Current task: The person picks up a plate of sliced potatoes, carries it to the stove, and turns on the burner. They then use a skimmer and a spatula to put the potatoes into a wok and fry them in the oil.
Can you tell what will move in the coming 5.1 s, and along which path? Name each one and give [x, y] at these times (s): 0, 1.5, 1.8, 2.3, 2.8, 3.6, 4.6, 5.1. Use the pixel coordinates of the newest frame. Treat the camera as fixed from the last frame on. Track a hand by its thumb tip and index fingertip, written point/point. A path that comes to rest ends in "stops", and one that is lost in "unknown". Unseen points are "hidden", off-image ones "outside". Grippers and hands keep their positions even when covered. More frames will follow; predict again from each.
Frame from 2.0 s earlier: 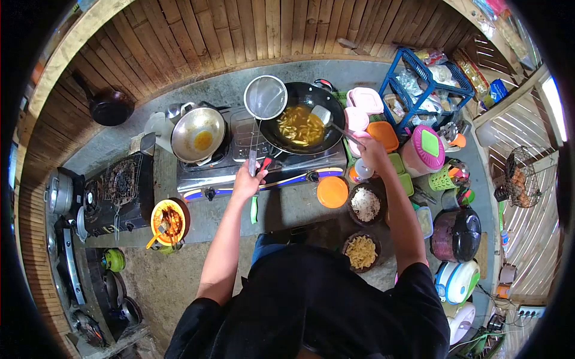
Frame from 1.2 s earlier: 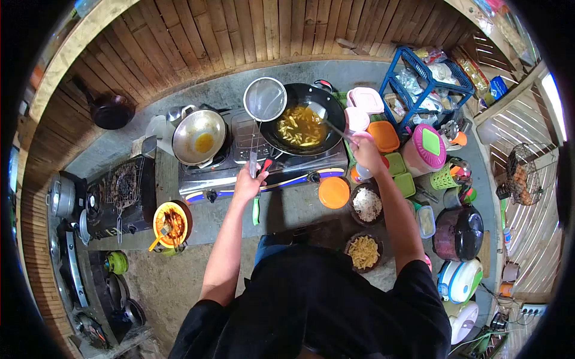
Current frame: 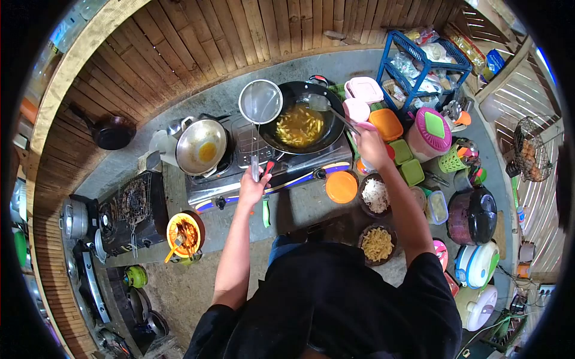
metal spatula: [329, 109] [318, 106] [305, 130] [327, 112] [316, 112] [315, 116] [322, 107] [323, 108]
right hand: [357, 131]/[355, 125] [355, 130]/[355, 122] [352, 144]/[349, 137] [359, 134]/[357, 124] [351, 135]/[350, 129] [360, 138]/[358, 127] [348, 128]/[348, 123] [356, 132]/[354, 123]

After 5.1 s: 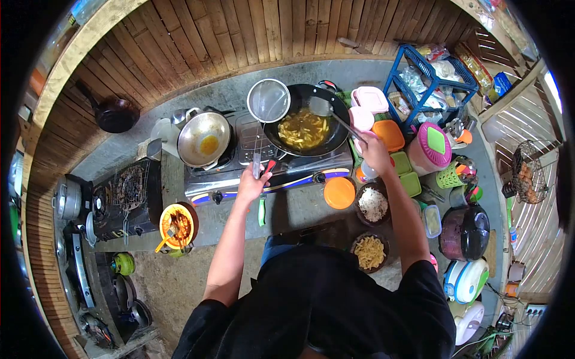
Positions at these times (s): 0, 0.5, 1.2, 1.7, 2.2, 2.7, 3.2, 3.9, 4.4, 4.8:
metal spatula: [331, 113] [325, 116] [332, 110] [313, 116] [320, 137] [329, 118] [324, 108] [330, 110] [317, 123] [334, 129]
right hand: [360, 139]/[360, 131] [358, 143]/[357, 137] [355, 136]/[356, 129] [346, 141]/[344, 133] [357, 155]/[354, 149] [354, 140]/[354, 135] [353, 133]/[353, 125] [359, 138]/[358, 130] [357, 148]/[354, 142] [365, 148]/[364, 142]

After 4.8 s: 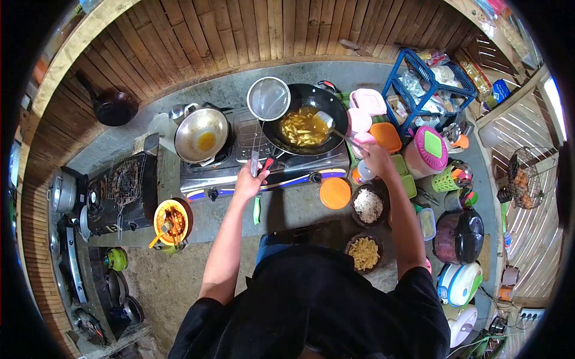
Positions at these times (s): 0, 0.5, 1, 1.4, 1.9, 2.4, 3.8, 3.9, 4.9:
metal spatula: [332, 129] [334, 113] [321, 114] [311, 128] [327, 129] [331, 112] [334, 126] [327, 131] [322, 119]
right hand: [363, 149]/[361, 143] [358, 139]/[359, 132] [351, 142]/[349, 134] [343, 148]/[341, 143] [356, 149]/[355, 141] [357, 139]/[357, 131] [362, 147]/[361, 140] [358, 150]/[357, 143] [354, 144]/[352, 138]

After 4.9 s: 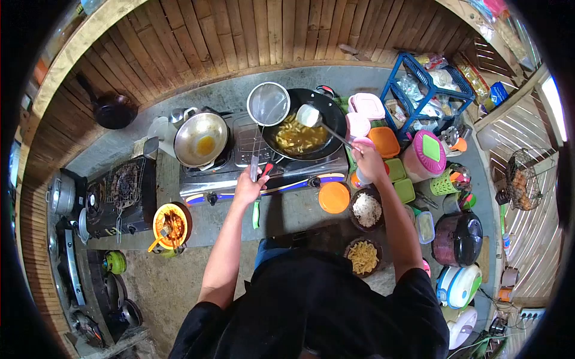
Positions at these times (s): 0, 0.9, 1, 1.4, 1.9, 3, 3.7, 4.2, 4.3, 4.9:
metal spatula: [321, 124] [328, 111] [320, 121] [317, 121] [313, 143] [332, 125] [333, 117] [325, 121] [333, 120] [326, 121]
right hand: [353, 149]/[351, 143] [352, 139]/[353, 132] [342, 143]/[343, 136] [348, 148]/[348, 139] [349, 161]/[347, 155] [356, 149]/[356, 142] [354, 145]/[355, 138] [351, 151]/[350, 142] stops

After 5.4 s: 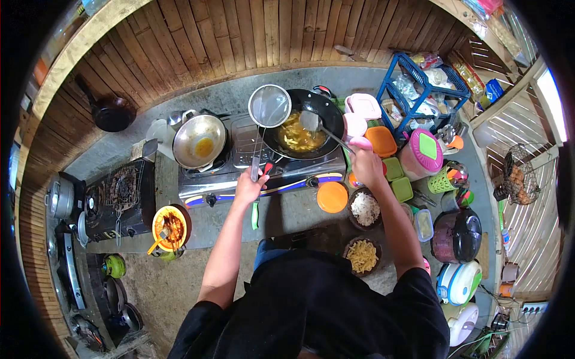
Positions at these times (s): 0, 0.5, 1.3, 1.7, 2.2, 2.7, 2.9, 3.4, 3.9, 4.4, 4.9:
metal spatula: [321, 128] [316, 146] [309, 129] [323, 120] [327, 117] [314, 128] [330, 119] [314, 131] [311, 133] [330, 129] [329, 120]
right hand: [352, 151]/[352, 146] [351, 159]/[347, 153] [341, 152]/[339, 146] [348, 143]/[348, 137] [352, 146]/[352, 137] [347, 153]/[345, 146] [356, 146]/[355, 138] [346, 154]/[344, 147] [341, 149]/[339, 143] [358, 151]/[357, 146] [360, 147]/[360, 140]

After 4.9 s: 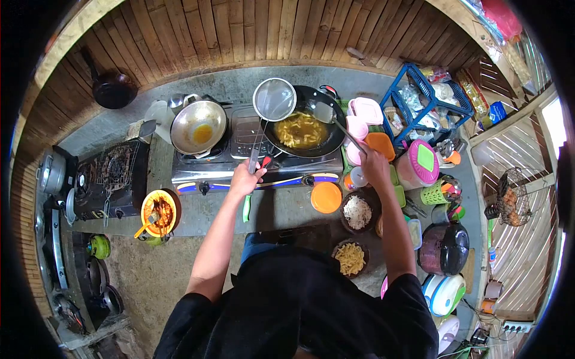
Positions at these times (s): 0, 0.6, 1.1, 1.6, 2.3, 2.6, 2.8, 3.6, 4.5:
metal spatula: [334, 120] [326, 123] [312, 130] [320, 125] [318, 139] [327, 121] [336, 127] [323, 127] [313, 132]
right hand: [362, 151]/[362, 144] [356, 150]/[356, 144] [344, 154]/[342, 148] [344, 148]/[342, 142] [350, 159]/[347, 153] [356, 151]/[356, 143] [361, 152]/[360, 146] [346, 150]/[346, 145] [351, 157]/[350, 153]

